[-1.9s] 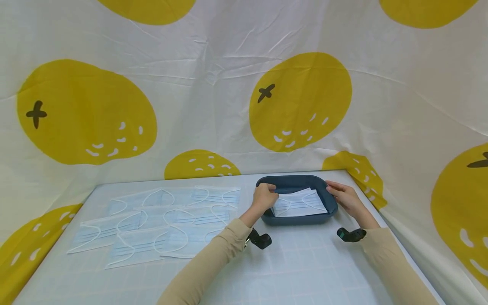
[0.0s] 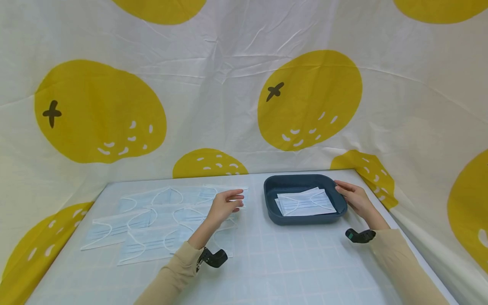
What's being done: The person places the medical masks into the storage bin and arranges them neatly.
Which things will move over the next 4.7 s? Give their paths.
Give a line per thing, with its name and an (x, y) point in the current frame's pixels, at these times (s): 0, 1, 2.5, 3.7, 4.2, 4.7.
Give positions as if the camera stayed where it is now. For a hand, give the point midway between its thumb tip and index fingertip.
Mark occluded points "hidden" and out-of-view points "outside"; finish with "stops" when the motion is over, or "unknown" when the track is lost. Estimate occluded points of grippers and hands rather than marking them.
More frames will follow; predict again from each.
left hand: (241, 197) (210, 206) (179, 218) (180, 228) stops

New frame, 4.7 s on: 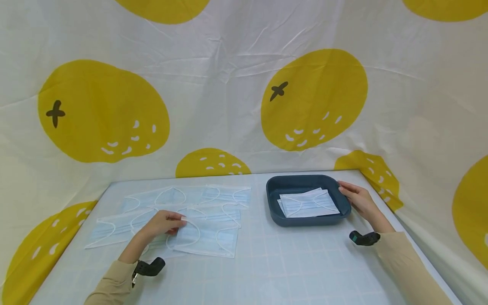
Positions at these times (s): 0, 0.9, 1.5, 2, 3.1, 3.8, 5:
light blue medical mask: (206, 238) (208, 230) (211, 218) (222, 210) (250, 196) (268, 196) (296, 190)
left hand: (182, 225) (182, 215) (185, 203) (195, 196) (223, 183) (241, 184) (270, 178)

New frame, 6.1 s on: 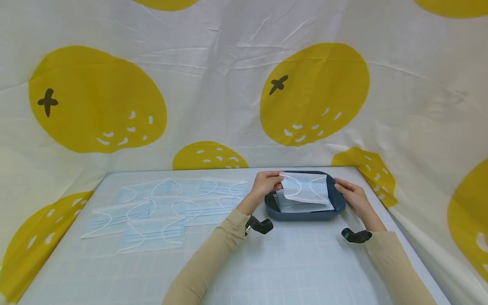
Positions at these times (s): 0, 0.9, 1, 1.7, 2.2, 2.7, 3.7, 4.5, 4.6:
light blue medical mask: (304, 187) (305, 191) (305, 192) (307, 194) (304, 195) stops
left hand: (283, 176) (286, 179) (286, 179) (287, 183) (285, 185) (285, 185) (284, 187) (281, 184) (281, 183)

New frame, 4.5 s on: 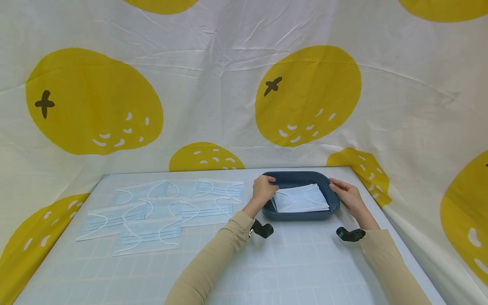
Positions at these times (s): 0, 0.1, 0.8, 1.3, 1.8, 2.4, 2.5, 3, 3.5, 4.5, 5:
left hand: (277, 184) (276, 183) (268, 178) (251, 177) (233, 176) (209, 179) (205, 180) (185, 190) (166, 199) (134, 204) (126, 214)

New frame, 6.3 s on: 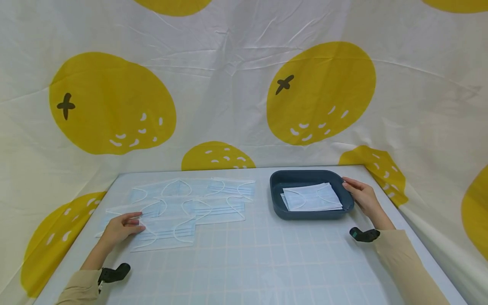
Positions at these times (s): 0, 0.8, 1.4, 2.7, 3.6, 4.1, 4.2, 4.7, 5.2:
light blue medical mask: (164, 233) (164, 232) (167, 232) (171, 227) (179, 222) (186, 220) (189, 219) (200, 215) (214, 211)
left hand: (138, 223) (135, 224) (136, 222) (140, 216) (148, 210) (156, 208) (159, 206) (171, 202) (186, 197)

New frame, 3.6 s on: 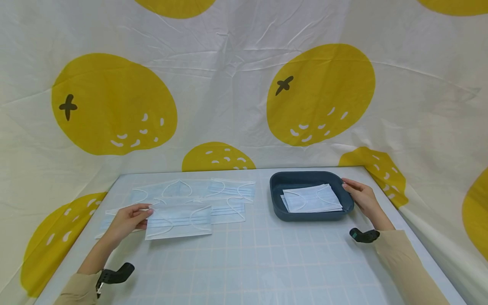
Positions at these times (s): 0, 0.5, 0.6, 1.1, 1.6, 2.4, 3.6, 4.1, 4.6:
light blue medical mask: (179, 221) (187, 219) (189, 217) (201, 214) (214, 210) (232, 203) (261, 189) (276, 185) (292, 184)
left hand: (149, 210) (157, 208) (159, 207) (172, 202) (186, 197) (205, 190) (234, 178) (250, 173) (265, 172)

